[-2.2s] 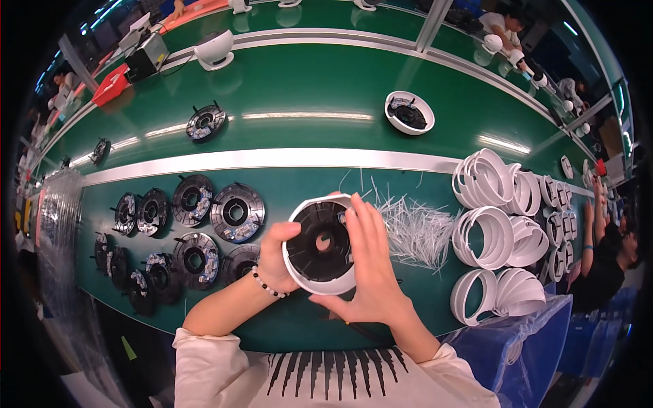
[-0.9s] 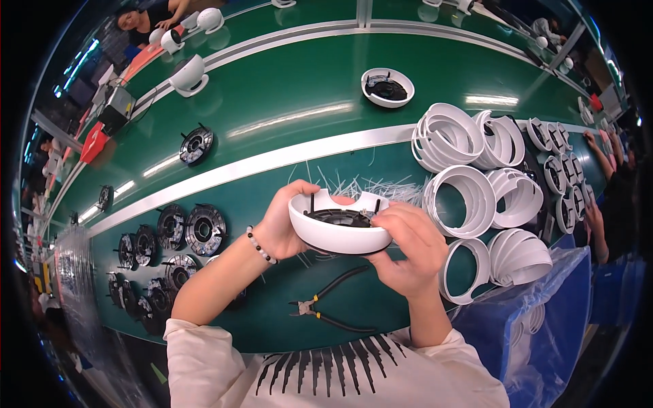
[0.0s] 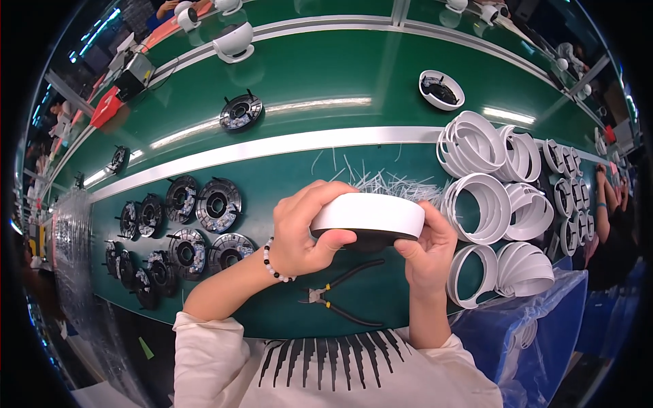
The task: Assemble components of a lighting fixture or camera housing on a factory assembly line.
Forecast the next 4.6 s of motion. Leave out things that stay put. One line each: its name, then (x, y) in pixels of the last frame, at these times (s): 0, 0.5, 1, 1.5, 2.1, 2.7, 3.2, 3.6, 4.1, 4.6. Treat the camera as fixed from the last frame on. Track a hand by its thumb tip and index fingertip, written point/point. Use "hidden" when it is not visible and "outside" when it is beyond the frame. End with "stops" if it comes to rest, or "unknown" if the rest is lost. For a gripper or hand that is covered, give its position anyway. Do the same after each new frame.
white housing with black disc: (367, 220) (348, 109) (503, 104) stops
white housing with black disc: (441, 90) (441, 90) (441, 90) (470, 85) (441, 221) (393, 248) (375, 208) (372, 218) (389, 210) (382, 198)
left hand: (359, 243)/(349, 187) (359, 133)/(359, 111) (407, 91)/(425, 80) (450, 91)/(459, 83) (380, 224)/(401, 193) (377, 285)/(379, 227) (341, 228)/(331, 190) (354, 247)/(368, 208) (357, 233)/(362, 190) (298, 222)/(308, 170)
right hand: (390, 246)/(404, 206) (368, 256)/(387, 222) (400, 304)/(403, 302) (402, 283)/(402, 278) (450, 269)/(468, 214) (385, 282)/(411, 232) (376, 247)/(412, 194) (369, 245)/(380, 203) (373, 232)/(416, 181) (388, 237)/(400, 191)

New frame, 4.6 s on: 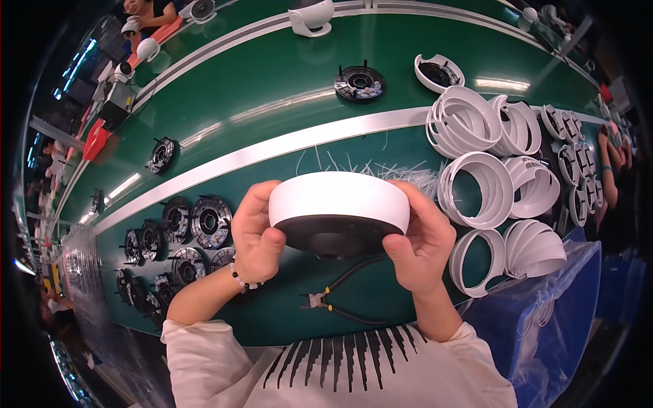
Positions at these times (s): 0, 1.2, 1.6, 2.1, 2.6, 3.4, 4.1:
white housing with black disc: (339, 214) (313, 72) (340, 74) stops
black disc with circuit board: (359, 84) (359, 84) (413, 73) (414, 64) (285, 216) (182, 236) (209, 232)
white plastic ring: (476, 262) (476, 262) (475, 263) (484, 261) (398, 275) (360, 283) (348, 282)
left hand: (273, 237)/(283, 178) (325, 106)/(313, 86) (390, 70)/(375, 65) (341, 70)/(335, 61) (246, 212)/(243, 186) (221, 231)/(209, 214) (252, 245)/(226, 225)
right hand: (371, 242)/(382, 188) (470, 277)/(479, 271) (445, 280)/(460, 270) (459, 283)/(466, 282) (396, 329)/(399, 326) (401, 277)/(412, 241) (347, 314)/(357, 242)

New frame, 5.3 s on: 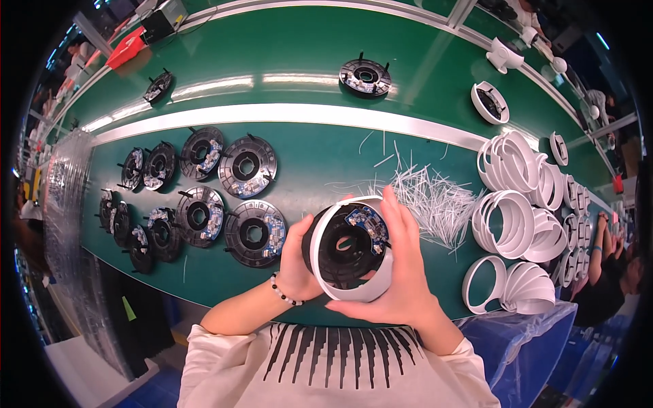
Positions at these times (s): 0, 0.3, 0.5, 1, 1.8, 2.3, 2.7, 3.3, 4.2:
black disc with circuit board: (345, 245) (347, 246) (353, 244) (353, 260) (360, 228) (372, 218) (376, 75) (434, 80) (434, 80)
white plastic ring: (355, 250) (359, 252) (359, 254) (353, 260) (365, 225) (375, 226) (373, 78) (434, 77) (434, 77)
black disc with circuit board: (364, 78) (364, 78) (364, 78) (364, 78) (364, 78) (364, 78) (364, 78) (364, 78) (281, 166)
white plastic ring: (484, 285) (484, 285) (484, 285) (484, 285) (484, 285) (484, 285) (484, 285) (479, 284) (356, 281)
left hand: (307, 212)/(355, 206) (310, 212)/(359, 213) (318, 214)/(368, 210) (323, 209)/(371, 220) (325, 182)/(361, 188) (335, 189)/(364, 202) (326, 66)/(320, 58) (446, 72)/(458, 54) (262, 171)/(255, 139)
right hand: (338, 296)/(389, 199) (349, 306)/(392, 200) (346, 308)/(385, 209) (356, 302)/(364, 210) (378, 257)/(374, 248) (390, 250)/(401, 222) (467, 289)/(470, 285) (455, 307)/(461, 305) (401, 296)/(390, 288)

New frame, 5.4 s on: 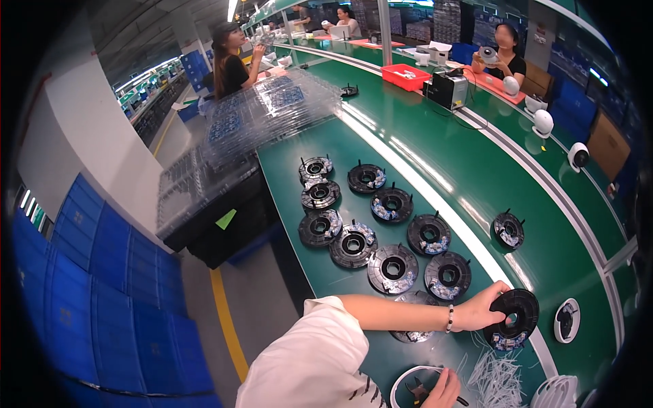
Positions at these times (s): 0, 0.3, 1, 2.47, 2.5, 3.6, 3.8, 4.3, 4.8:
black disc with circuit board: (511, 318) (506, 348) (470, 366) (488, 356) (488, 356) (527, 343) (553, 291) (578, 302) (578, 302)
white plastic ring: (420, 392) (503, 401) (501, 384) (495, 360) (495, 360) (534, 345) (558, 295) (578, 301) (578, 301)
black disc with circuit board: (507, 230) (507, 230) (507, 230) (507, 230) (507, 230) (507, 230) (507, 230) (507, 230) (573, 337)
left hand: (503, 319)/(510, 297) (495, 346)/(506, 324) (494, 336)/(502, 359) (485, 337)/(500, 351) (484, 337)/(499, 350) (502, 296)/(508, 317) (517, 226)/(518, 240) (528, 219)/(531, 203) (560, 316)/(573, 294)
right hand: outside/(451, 370) outside/(529, 397) (468, 407)/(529, 379) (450, 372)/(529, 356) (450, 371)/(528, 356) (491, 407)/(526, 403) outside outside outside

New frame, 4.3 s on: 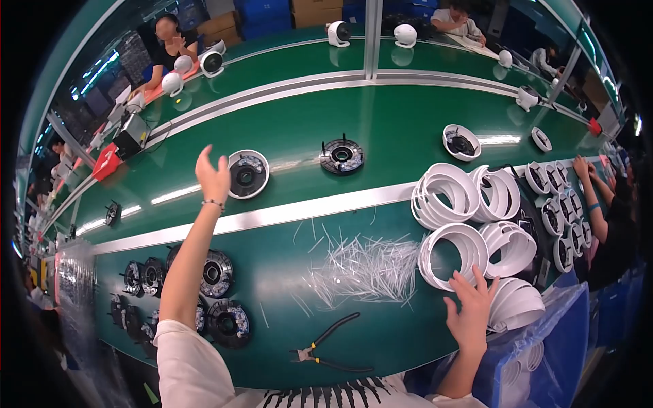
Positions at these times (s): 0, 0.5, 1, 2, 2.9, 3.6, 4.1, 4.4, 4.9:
black disc with circuit board: (342, 156) (360, 162) (299, 231) (317, 276) (308, 300) (306, 299) (298, 295) (299, 298) (286, 284)
white plastic ring: (453, 256) (424, 334) (320, 333) (347, 284) (308, 303) (304, 300) (296, 298) (297, 302) (286, 286)
left hand: (221, 157)/(211, 146) (348, 156)/(336, 132) (283, 240)/(274, 213) (311, 292)/(295, 258) (283, 269)/(319, 272) (268, 259)/(327, 266) (290, 302)/(319, 274) (293, 304)/(317, 263) (259, 244)/(301, 244)
right hand: (449, 300)/(452, 284) (393, 376)/(404, 374) (296, 371)/(304, 357) (340, 317)/(383, 243) (299, 335)/(353, 263) (298, 333)/(338, 260) (284, 323)/(335, 263) (285, 324)/(344, 267) (312, 306)/(301, 284)

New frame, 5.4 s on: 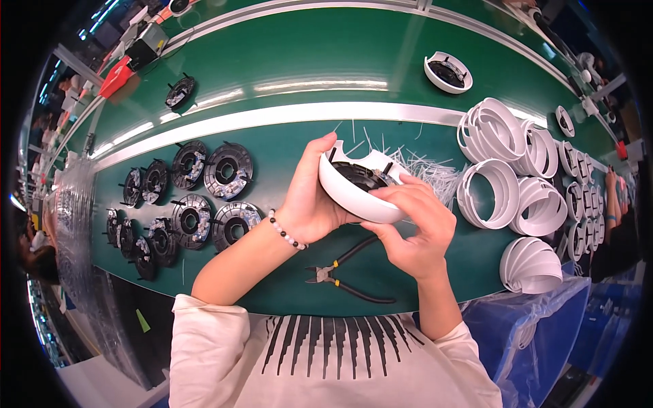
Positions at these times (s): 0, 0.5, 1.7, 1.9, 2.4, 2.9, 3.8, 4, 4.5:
black disc with circuit board: (362, 178) (365, 223) (401, 100) (380, 45) (351, 40) (378, 56) stops
white plastic ring: (363, 183) (366, 207) (406, 98) (373, 36) (351, 37) (379, 54) stops
black disc with circuit board: (181, 93) (181, 93) (181, 93) (181, 93) (181, 93) (242, 66) (244, 163) (268, 225) (273, 272)
white plastic ring: (489, 193) (489, 193) (489, 193) (489, 193) (487, 199) (377, 251) (353, 236) (366, 185) (326, 204)
left hand: (329, 132)/(368, 154) (356, 242)/(356, 186) (319, 88)/(333, 96) (337, 61)/(323, 46) (351, 74)/(349, 48) (244, 75)/(232, 61) (251, 164)/(248, 141) (296, 194)/(283, 165) (273, 175)/(324, 174)
right hand: (368, 220)/(384, 200) (398, 241)/(405, 194) (416, 206)/(425, 174) (475, 212)/(492, 198) (480, 226)/(484, 222) (352, 284)/(358, 278) (346, 268)/(369, 194) (345, 228)/(407, 152) (314, 251)/(363, 156)

